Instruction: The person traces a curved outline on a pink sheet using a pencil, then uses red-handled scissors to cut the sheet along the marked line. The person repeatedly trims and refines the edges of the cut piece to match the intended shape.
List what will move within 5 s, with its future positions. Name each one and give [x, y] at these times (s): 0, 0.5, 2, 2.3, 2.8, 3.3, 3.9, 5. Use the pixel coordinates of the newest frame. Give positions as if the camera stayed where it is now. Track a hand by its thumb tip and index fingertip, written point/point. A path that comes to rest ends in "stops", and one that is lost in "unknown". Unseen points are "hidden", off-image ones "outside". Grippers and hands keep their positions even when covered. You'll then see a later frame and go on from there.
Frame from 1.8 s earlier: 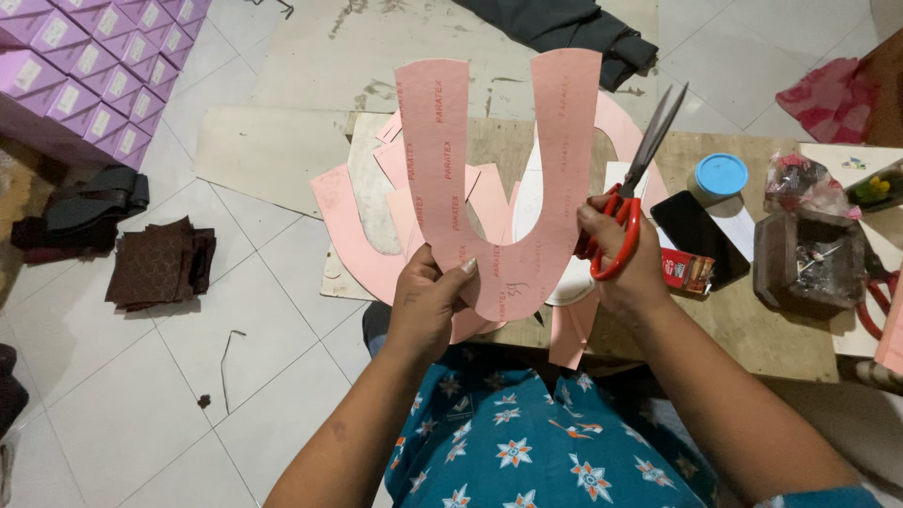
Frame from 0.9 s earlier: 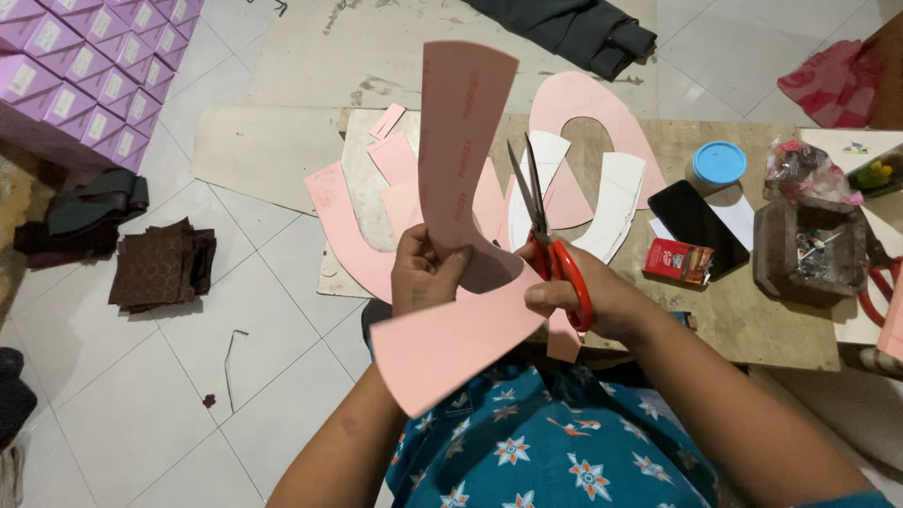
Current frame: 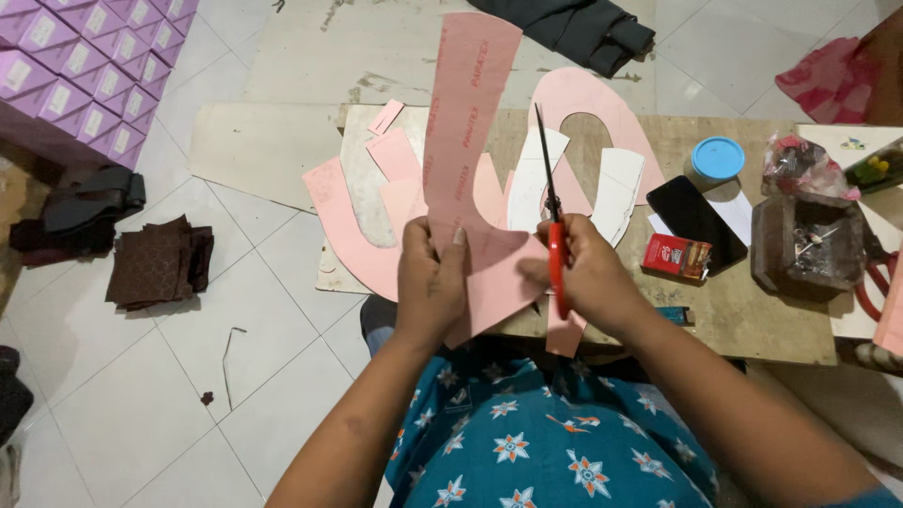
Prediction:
pink U-shaped sheet with red print: [483, 251] [465, 259] [468, 272] [469, 273] [472, 277] [472, 276] [480, 270] [432, 294]
red-handled scissors: [555, 220] [554, 279] [535, 293] [534, 291] [535, 296] [534, 295] [536, 286] [479, 289]
left hand: [457, 237]/[445, 231] [438, 252]/[428, 213] [442, 264]/[437, 230] [443, 264]/[438, 229] [441, 270]/[440, 235] [442, 269]/[442, 240] [459, 274]/[455, 242] [427, 294]/[412, 260]
right hand: [523, 261]/[540, 236] [559, 302]/[540, 301] [531, 323]/[514, 299] [529, 323]/[513, 297] [528, 315]/[502, 295] [526, 320]/[507, 298] [535, 321]/[512, 300] [494, 322]/[479, 283]

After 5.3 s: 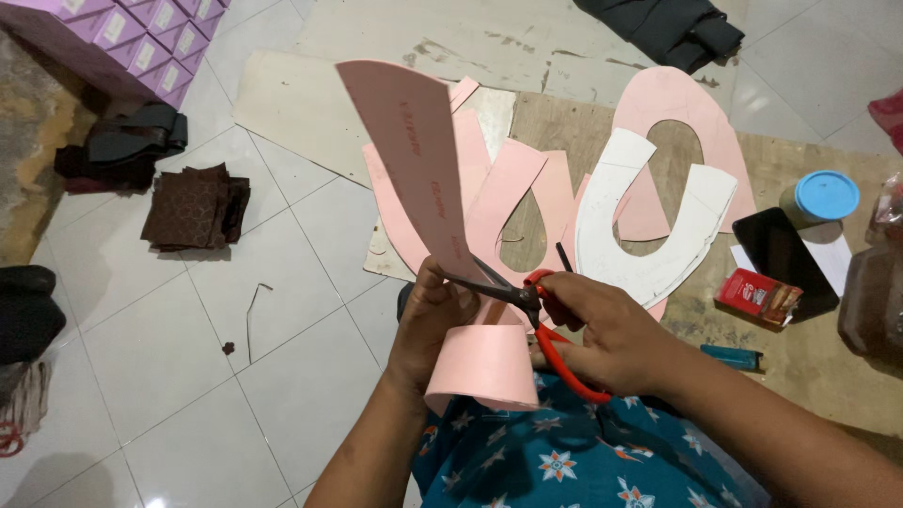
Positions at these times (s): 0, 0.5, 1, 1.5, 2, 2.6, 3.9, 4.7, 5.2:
pink U-shaped sheet with red print: [477, 294] [481, 292] [484, 293] [485, 296] [485, 297] [496, 299] [523, 283] [540, 280] [524, 285]
red-handled scissors: [528, 302] [526, 297] [529, 296] [531, 300] [533, 299] [539, 299] [567, 293] [576, 271] [568, 283]
left hand: [474, 299]/[461, 268] [454, 271]/[458, 255] [459, 268]/[461, 252] [456, 266]/[464, 251] [475, 283]/[468, 259] [467, 266]/[474, 255] [511, 274]/[513, 243] [523, 257]/[516, 239] [493, 264]/[507, 247]
right hand: [535, 354]/[538, 300] [548, 348]/[539, 299] [538, 355]/[539, 299] [550, 345]/[549, 312] [539, 345]/[552, 313] [549, 347]/[548, 303] [562, 318]/[549, 285] [581, 317]/[578, 258] [582, 325]/[572, 267]

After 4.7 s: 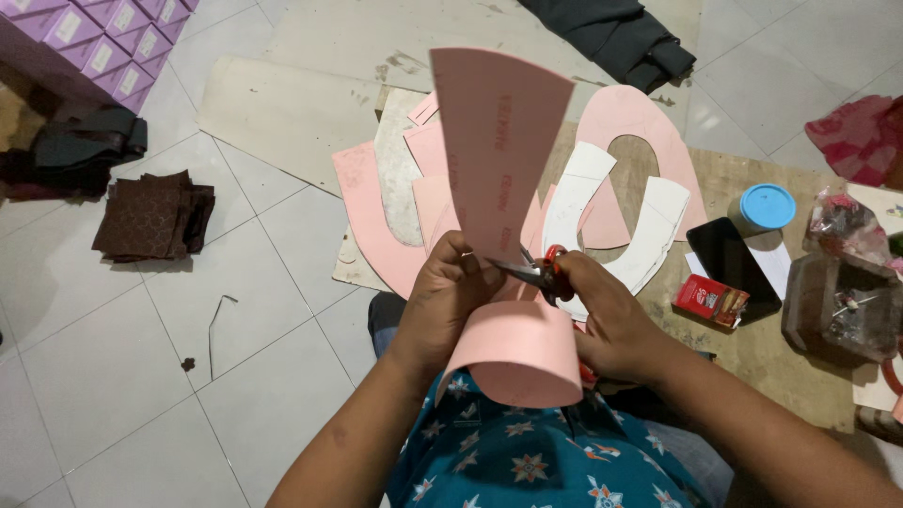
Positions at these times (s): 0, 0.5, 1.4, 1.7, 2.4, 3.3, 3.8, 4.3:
pink U-shaped sheet with red print: [511, 288] [496, 293] [489, 280] [448, 259] [512, 274] [515, 164] [534, 156] [559, 213]
red-handled scissors: [545, 279] [537, 291] [546, 267] [627, 211] [639, 182] [631, 162] [644, 204] [656, 199]
left hand: [494, 265]/[487, 248] [465, 272]/[478, 257] [479, 269]/[479, 249] [432, 256]/[430, 225] [466, 275]/[455, 232] [465, 150]/[460, 145] [481, 164]/[490, 165] [523, 199]/[520, 216]
right hand: [550, 324]/[546, 267] [551, 332]/[541, 275] [548, 308]/[545, 262] [589, 258]/[601, 205] [597, 205]/[595, 197] [608, 201]/[641, 143] [593, 234]/[609, 211] [618, 213]/[615, 222]

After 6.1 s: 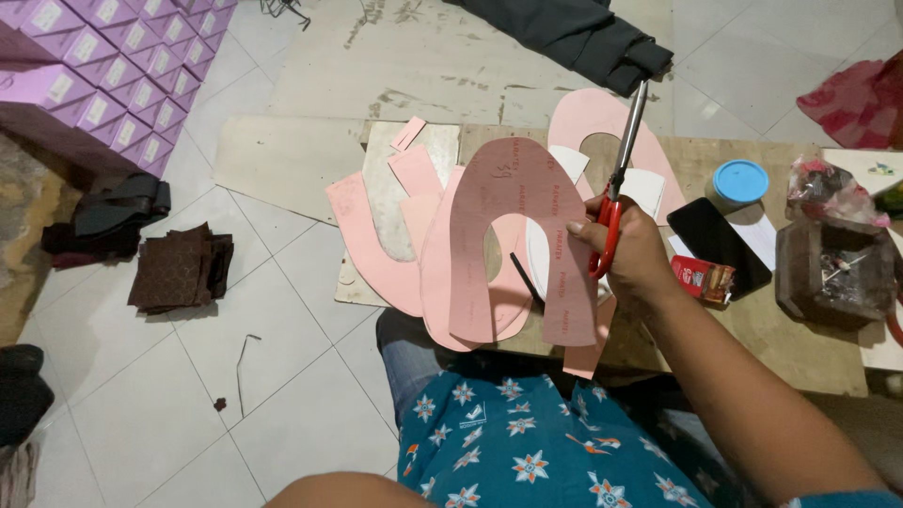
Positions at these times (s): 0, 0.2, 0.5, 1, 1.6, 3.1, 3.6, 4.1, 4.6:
pink U-shaped sheet with red print: [515, 195] [517, 188] [519, 175] [503, 199] [475, 226] [503, 253] [532, 214] [522, 245] [523, 235]
red-handled scissors: [615, 189] [620, 187] [641, 177] [614, 188] [596, 186] [583, 217] [565, 226] [613, 213] [613, 217]
left hand: outside outside/[749, 482] [462, 200]/[431, 165] [446, 211]/[439, 186] [471, 259]/[468, 239] [484, 254]/[487, 246] [521, 274]/[519, 227] [474, 236]/[463, 207] [509, 264]/[510, 240]
right hand: [574, 226]/[587, 211] [577, 221]/[588, 207] [598, 214]/[598, 198] [573, 230]/[588, 207] [559, 211]/[576, 198] [544, 241]/[561, 228] [525, 254]/[538, 225] [567, 242]/[570, 234] [565, 238]/[565, 231]

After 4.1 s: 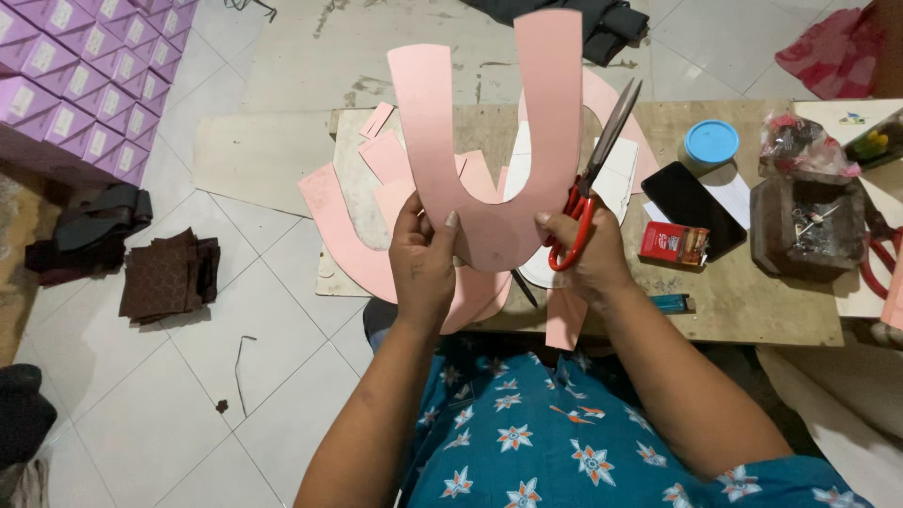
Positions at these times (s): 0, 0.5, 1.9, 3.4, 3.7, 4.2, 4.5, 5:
pink U-shaped sheet with red print: [499, 223] [499, 213] [429, 239] [473, 238] [475, 240] [464, 269] [416, 300] [403, 294]
red-handled scissors: [587, 183] [588, 187] [540, 245] [554, 207] [558, 250] [555, 307] [503, 296] [483, 292]
left hand: [450, 217]/[437, 189] [487, 243]/[486, 218] [388, 250]/[416, 222] [453, 247]/[466, 229] [429, 243]/[419, 210] [424, 256]/[420, 225] [388, 251]/[394, 245] [371, 251]/[378, 241]
right hand: [544, 216]/[547, 208] [541, 212]/[541, 206] [552, 285]/[570, 237] [541, 240]/[535, 213] [552, 274]/[542, 283] [534, 322]/[539, 318] [508, 345]/[542, 309] [494, 335]/[533, 310]

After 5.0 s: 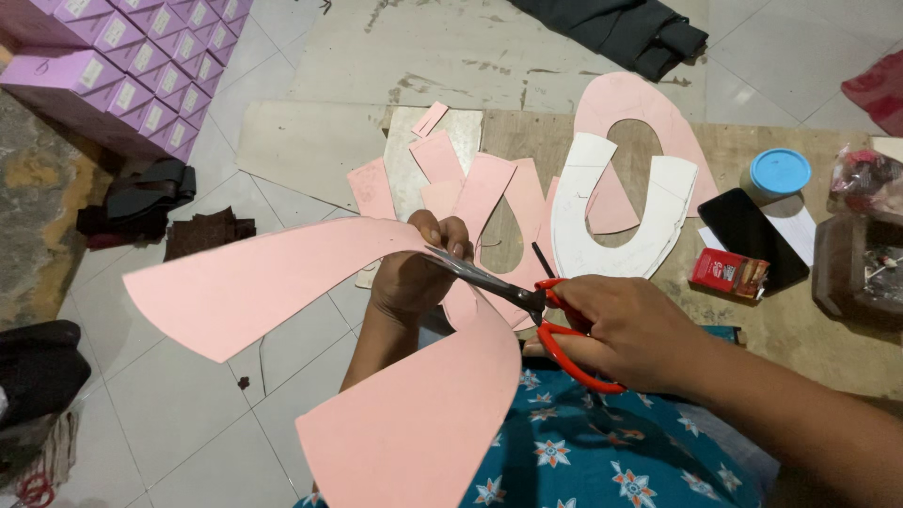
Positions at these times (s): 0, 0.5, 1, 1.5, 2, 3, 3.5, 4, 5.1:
pink U-shaped sheet with red print: [454, 296] [462, 252] [483, 224] [501, 261] [504, 274] [506, 280] [496, 230] [496, 229] [524, 143]
red-handled scissors: [533, 302] [544, 279] [603, 230] [572, 251] [579, 265] [590, 273] [617, 235] [610, 247] [654, 199]
left hand: [427, 250]/[434, 242] [462, 230]/[458, 223] [452, 221]/[449, 187] [449, 234]/[457, 212] [450, 225]/[462, 203] [451, 236]/[461, 218] [465, 236]/[466, 215] [451, 216]/[436, 195] [469, 166]/[471, 160]
right hand: [542, 346]/[582, 325] [550, 315]/[564, 306] [585, 244]/[588, 235] [585, 284]/[598, 237] [594, 299]/[607, 250] [602, 308]/[621, 263] [601, 277]/[627, 238] [593, 282]/[612, 244] [612, 232]/[625, 215]

